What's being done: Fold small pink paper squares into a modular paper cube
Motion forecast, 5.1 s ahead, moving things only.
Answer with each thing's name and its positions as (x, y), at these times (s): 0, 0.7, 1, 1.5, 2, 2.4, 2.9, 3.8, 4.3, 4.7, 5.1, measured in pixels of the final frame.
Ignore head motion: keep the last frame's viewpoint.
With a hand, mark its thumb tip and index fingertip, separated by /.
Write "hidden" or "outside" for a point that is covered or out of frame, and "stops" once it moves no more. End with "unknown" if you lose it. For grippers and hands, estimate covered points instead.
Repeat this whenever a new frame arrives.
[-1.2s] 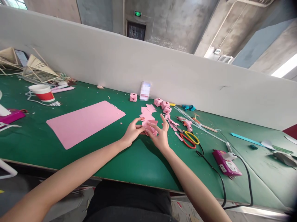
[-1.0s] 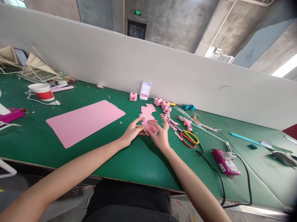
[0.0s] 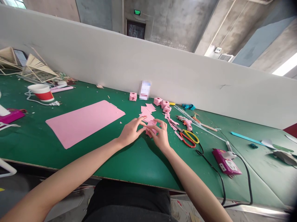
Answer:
right hand: (148, 129)/(146, 127) (149, 127)/(149, 128) (149, 128)/(149, 130) (149, 127)/(149, 126) (150, 127)/(154, 121) (149, 127)/(152, 122) (147, 126)/(150, 124) (150, 124)/(150, 126) (147, 127)/(145, 123) (145, 127)/(145, 127) (147, 126)/(147, 127)

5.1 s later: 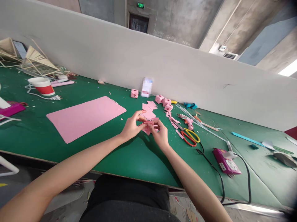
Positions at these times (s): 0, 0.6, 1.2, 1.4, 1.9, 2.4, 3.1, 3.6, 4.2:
small pink paper square: (148, 127) (147, 124) (147, 123) (147, 122) (147, 121) stops
left hand: (148, 123)/(146, 112) (147, 120)/(144, 113) (148, 121)/(144, 114) (147, 120)/(143, 113) (141, 111)/(142, 113) (144, 114)/(143, 114) (145, 119)/(142, 114) stops
right hand: (149, 123)/(149, 124) (153, 121)/(152, 126) (154, 120)/(152, 125) (154, 120)/(152, 124) (155, 120)/(153, 124) (155, 119)/(153, 124) (151, 123)/(153, 123) stops

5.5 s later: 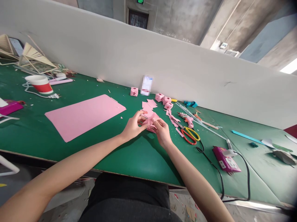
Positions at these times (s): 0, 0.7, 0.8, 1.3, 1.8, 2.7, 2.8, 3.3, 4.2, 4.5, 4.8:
small pink paper square: (149, 118) (148, 119) (149, 119) (148, 119) (146, 122) (147, 124) (147, 124) (146, 122) (147, 123) (147, 123) (148, 120)
left hand: (152, 124)/(147, 114) (148, 119)/(144, 111) (148, 119)/(144, 111) (148, 120)/(144, 112) (151, 124)/(146, 114) (148, 128)/(148, 117) (149, 127)/(148, 117) (148, 125)/(146, 114) (148, 125)/(148, 116) (145, 126)/(147, 115) (143, 123)/(144, 110)
right hand: (153, 119)/(152, 122) (154, 119)/(152, 120) (154, 119)/(152, 120) (154, 119)/(152, 120) (151, 121)/(149, 122) (149, 128)/(152, 129) (151, 127)/(154, 129) (149, 126)/(150, 127) (148, 125)/(150, 127) (148, 124)/(150, 128) (150, 121)/(153, 127)

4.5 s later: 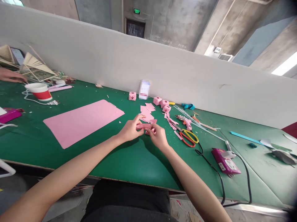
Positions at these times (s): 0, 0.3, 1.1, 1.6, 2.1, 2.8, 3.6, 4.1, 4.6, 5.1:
small pink paper square: (145, 126) (146, 124) (146, 125) (155, 122) (145, 126) (146, 127) (145, 125) (148, 127) stops
left hand: (143, 130)/(145, 119) (141, 127)/(142, 114) (146, 128)/(144, 113) (139, 120)/(135, 109) (144, 119)/(141, 116) (144, 126)/(143, 118) (145, 123)/(142, 117) (148, 127)/(146, 118) stops
right hand: (146, 127)/(148, 132) (148, 125)/(151, 130) (147, 126)/(149, 131) (155, 122)/(156, 128) (145, 130)/(144, 125) (149, 126)/(149, 128) (143, 136)/(146, 122) (147, 127)/(152, 127) (148, 125)/(148, 127) (149, 125)/(148, 126)

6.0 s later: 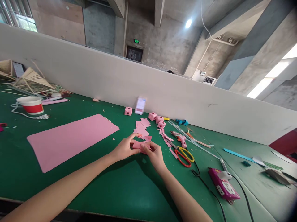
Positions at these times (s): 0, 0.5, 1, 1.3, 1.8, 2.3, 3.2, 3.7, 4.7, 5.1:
left hand: (144, 149)/(142, 136) (141, 146)/(139, 135) (141, 147)/(140, 136) (141, 145)/(139, 135) (140, 146)/(139, 134) (136, 143)/(136, 131) (142, 144)/(138, 132) (138, 139)/(137, 131) (139, 138)/(137, 132) (140, 141)/(138, 133)

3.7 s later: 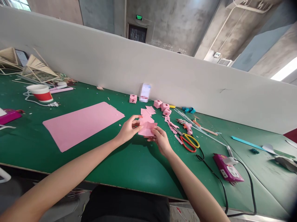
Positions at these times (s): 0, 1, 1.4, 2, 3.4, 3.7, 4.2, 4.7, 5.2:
small pink paper square: (147, 129) (149, 129) (149, 129) (148, 129) (145, 134) stops
left hand: (144, 126)/(142, 118) (145, 125)/(142, 119) (146, 127)/(143, 120) (145, 128)/(143, 118) (144, 130)/(144, 124) (146, 131)/(145, 125) (144, 128)/(141, 123) (146, 130)/(145, 123) (147, 132)/(146, 125)
right hand: (151, 128)/(151, 129) (153, 126)/(150, 130) (154, 126)/(152, 132) (148, 131)/(149, 128) (149, 129)/(146, 131) (147, 132)/(146, 132) (147, 133)/(144, 133) (145, 132)/(147, 133) (146, 131)/(147, 133)

